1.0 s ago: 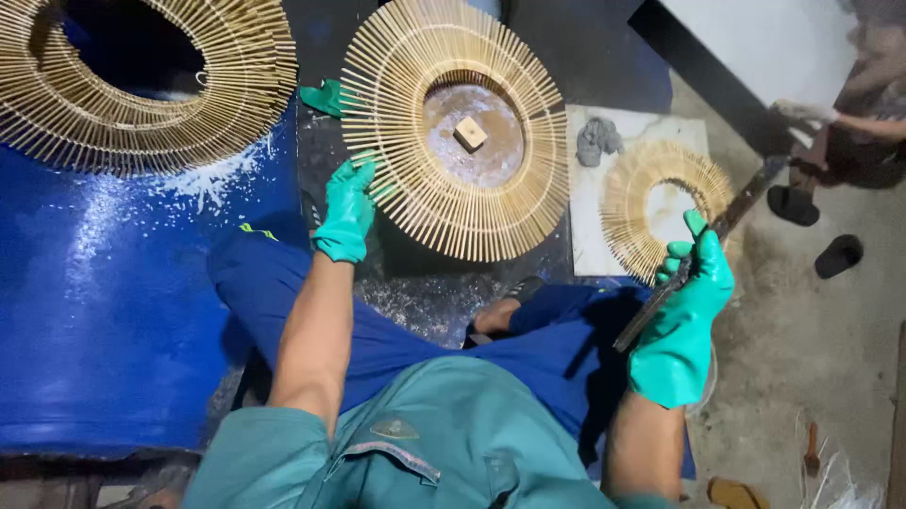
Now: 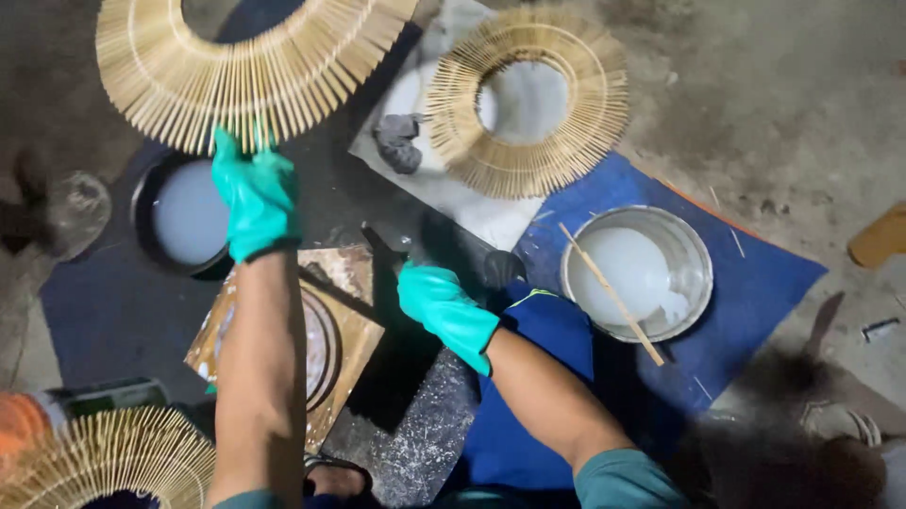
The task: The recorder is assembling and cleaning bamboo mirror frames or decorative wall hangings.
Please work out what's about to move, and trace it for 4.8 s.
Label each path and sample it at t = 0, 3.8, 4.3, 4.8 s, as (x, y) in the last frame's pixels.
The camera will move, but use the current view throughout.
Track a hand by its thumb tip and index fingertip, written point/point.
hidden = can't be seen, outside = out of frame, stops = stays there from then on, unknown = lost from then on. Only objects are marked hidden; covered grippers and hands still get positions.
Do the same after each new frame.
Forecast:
bamboo spoke ring frame: (252, 28) (256, 96) hidden hidden
bamboo spoke ring frame: (527, 102) (527, 102) outside outside
long dark metal blade: (396, 263) hidden hidden (444, 216)
left hand: (222, 125)/(262, 144) outside (256, 488)/(220, 489) outside

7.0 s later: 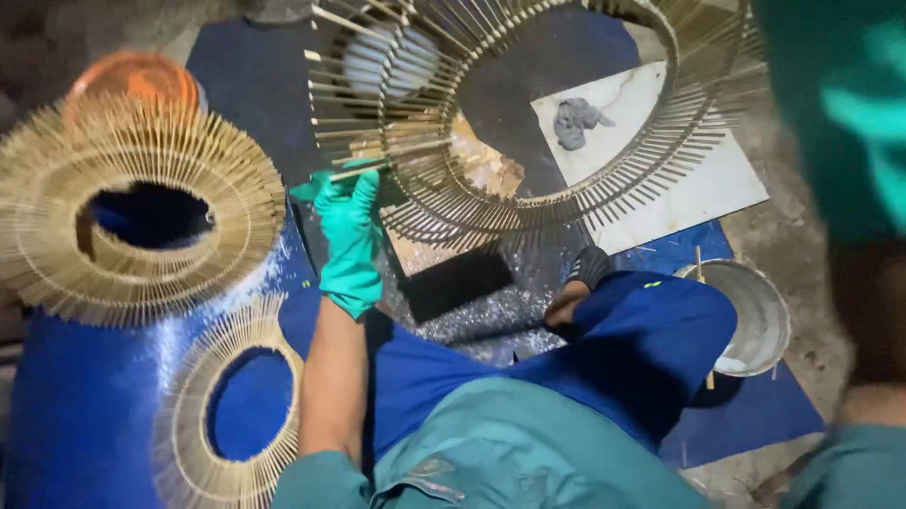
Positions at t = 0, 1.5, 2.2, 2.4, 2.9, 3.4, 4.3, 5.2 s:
bamboo spoke ring frame: (545, 92) (392, 86) (395, 84) (392, 77) (390, 79) (403, 97) (400, 97) (410, 104)
long dark metal blade: hidden (494, 201) (466, 242) (464, 238) (452, 233) (463, 230) (478, 251) (498, 252)
left hand: (377, 178)/(373, 167) (306, 190)/(292, 174) (297, 191)/(284, 176) (294, 190)/(282, 176) (292, 190)/(282, 176) (317, 193)/(296, 162) (296, 193)/(282, 178) (298, 180)/(286, 161)
right hand: (740, 58)/(722, 61) (476, 185)/(464, 157) (449, 212)/(431, 189) (448, 217)/(427, 192) (439, 209)/(421, 181) (447, 205)/(428, 181) (461, 224)/(441, 197) (467, 231)/(454, 204)

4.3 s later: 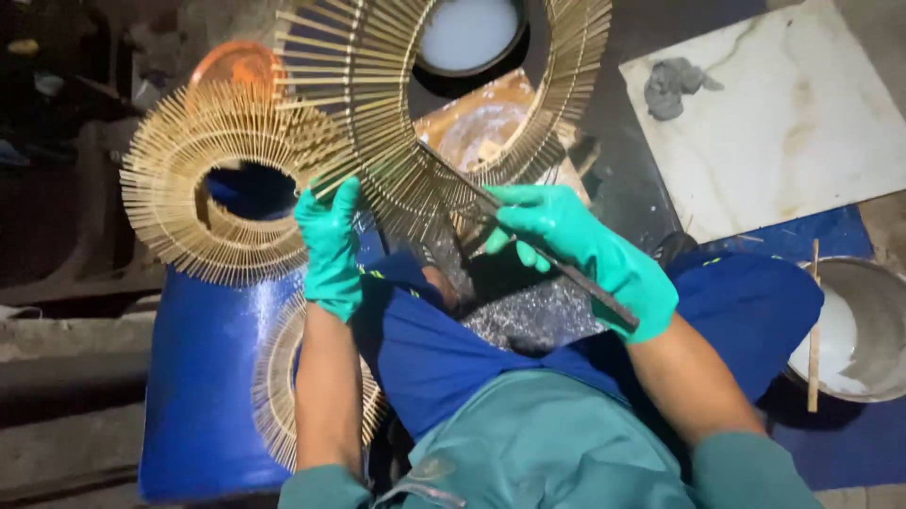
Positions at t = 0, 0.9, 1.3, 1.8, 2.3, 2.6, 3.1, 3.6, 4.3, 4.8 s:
bamboo spoke ring frame: (450, 82) (459, 88) (441, 87) (370, 90) (382, 87) (357, 72) (461, 166) (459, 162) (465, 161) (467, 163)
long dark metal blade: (527, 233) (549, 235) (576, 249) (686, 203) (669, 213) (677, 208) (633, 199) (599, 272) (587, 289) (583, 286)
left hand: (354, 182)/(343, 168) (355, 169)/(344, 151) (337, 172)/(327, 159) (258, 212)/(254, 194) (263, 207)/(256, 189) (253, 193)/(239, 182) (436, 256)/(447, 238) (516, 200)/(496, 191) (532, 184)/(532, 181) (525, 169)/(527, 182)
right hand: (507, 206)/(489, 180) (516, 213)/(504, 187) (553, 191)/(547, 160) (693, 175)/(688, 155) (674, 182)/(666, 165) (689, 174)/(673, 163) (661, 178)/(630, 181) (582, 213)/(584, 209) (567, 223)/(573, 215) (564, 220)/(571, 211)

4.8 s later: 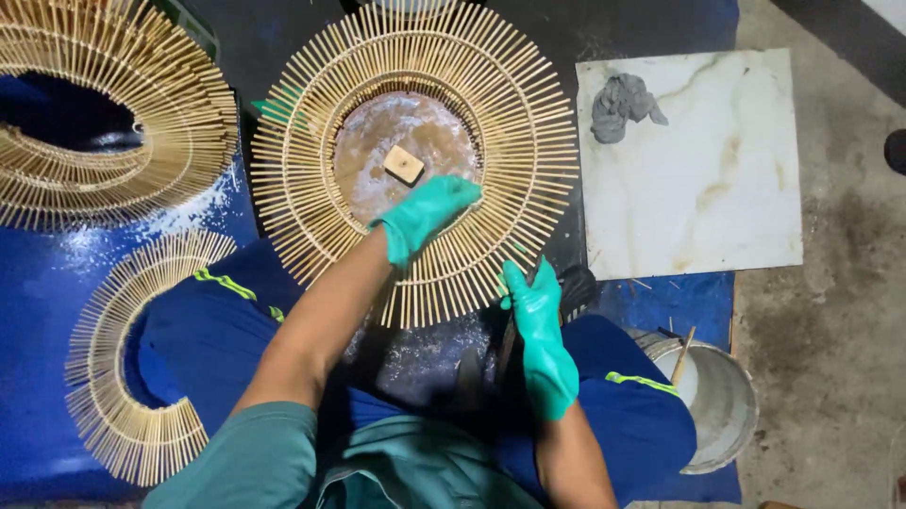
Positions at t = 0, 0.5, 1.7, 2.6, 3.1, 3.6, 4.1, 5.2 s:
bamboo spoke ring frame: (413, 160) (399, 151) (393, 157) (398, 170) (398, 168) (398, 164) (398, 163) (416, 153)
long dark metal blade: (507, 339) (507, 331) (525, 301) (496, 290) (494, 286) (484, 283) (529, 315) (541, 302)
left hand: (480, 192)/(479, 203) (473, 195)/(464, 191) (407, 233)/(376, 152) (422, 225)/(368, 157) (428, 222)/(364, 160) (429, 222)/(364, 156) (423, 218)/(366, 142) (422, 212)/(391, 128)
right hand: (507, 263)/(517, 248) (505, 255)/(516, 245) (513, 242)/(528, 235) (492, 273)/(516, 250) (495, 261)/(495, 247) (491, 266)/(490, 257) (535, 287)/(544, 267) (538, 289)/(542, 271)

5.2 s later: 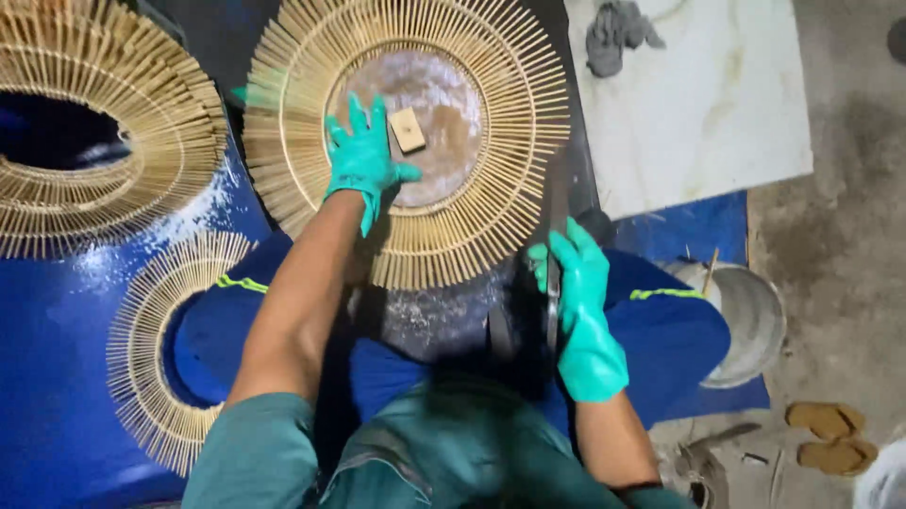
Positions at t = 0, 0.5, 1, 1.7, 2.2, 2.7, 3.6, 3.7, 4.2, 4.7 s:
bamboo spoke ring frame: (406, 127) (403, 138) (398, 136) (404, 146) (416, 148) (407, 144) (416, 143) (408, 134) (408, 135) (423, 152)
long dark metal blade: (555, 254) (508, 248) (541, 267) (528, 238) (520, 242) (546, 287) (535, 257) (543, 264) (550, 270) (527, 247)
round wooden turntable mold: (406, 130) (403, 140) (399, 137) (406, 146) (416, 150) (407, 146) (415, 145) (408, 134) (405, 134) (420, 152)
left hand: (421, 187)/(376, 104) (437, 190)/(376, 124) (418, 191)/(375, 111) (432, 191)/(376, 124) (422, 201)/(392, 121) (418, 198)/(377, 117) (427, 194)/(386, 119) (421, 191)/(381, 112) (394, 193)/(386, 113) (431, 204)/(401, 125)
right hand: (550, 242)/(550, 225) (507, 226)/(504, 212) (543, 244)/(542, 233) (525, 214)/(529, 199) (514, 214)/(513, 202) (546, 256)/(549, 238) (533, 227)/(533, 212) (544, 235)/(543, 219) (550, 251)/(547, 233) (521, 211)/(517, 202)

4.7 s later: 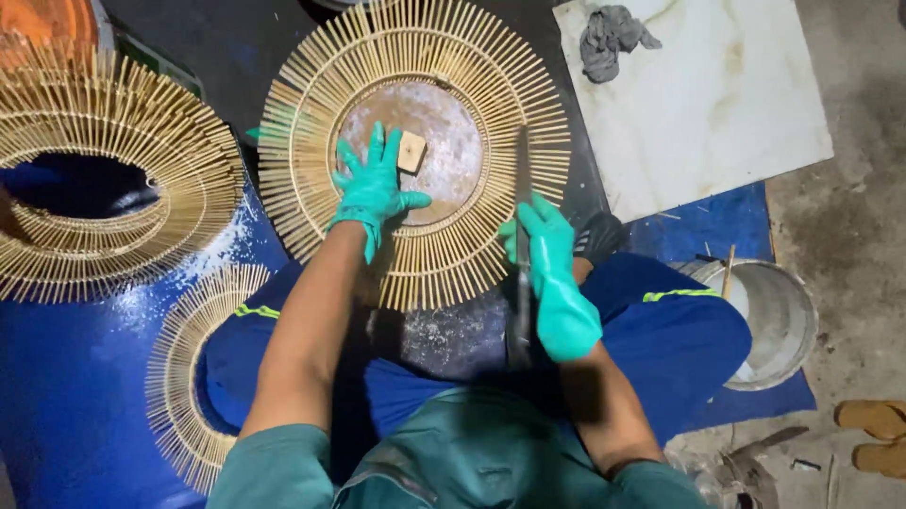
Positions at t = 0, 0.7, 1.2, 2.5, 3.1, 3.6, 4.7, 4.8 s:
bamboo spoke ring frame: (413, 153) (393, 147) (392, 132) (402, 143) (396, 147) (394, 134) (399, 132) (394, 127)
long dark metal blade: (522, 240) (519, 242) (546, 256) (545, 275) (546, 257) (544, 245) (723, 330) (744, 306)
round wooden turntable mold: (411, 153) (396, 147) (393, 130) (402, 144) (397, 149) (396, 133) stops
thin wooden stir stick: (728, 271) (728, 271) (728, 271) (728, 271) (728, 271) (728, 271) (710, 299) (731, 275)
left hand: (425, 204)/(390, 128) (413, 192)/(377, 121) (416, 177)/(370, 105) (416, 193)/(378, 118) (397, 196)/(385, 112) (423, 188)/(374, 119) (403, 201)/(368, 157) (400, 202)/(367, 164)
right hand: (514, 204)/(510, 196) (516, 210)/(510, 202) (552, 235)/(547, 223) (546, 238)/(544, 224) (549, 232)/(541, 225) (548, 236)/(542, 225) (714, 302)/(702, 311) (735, 280)/(726, 290)

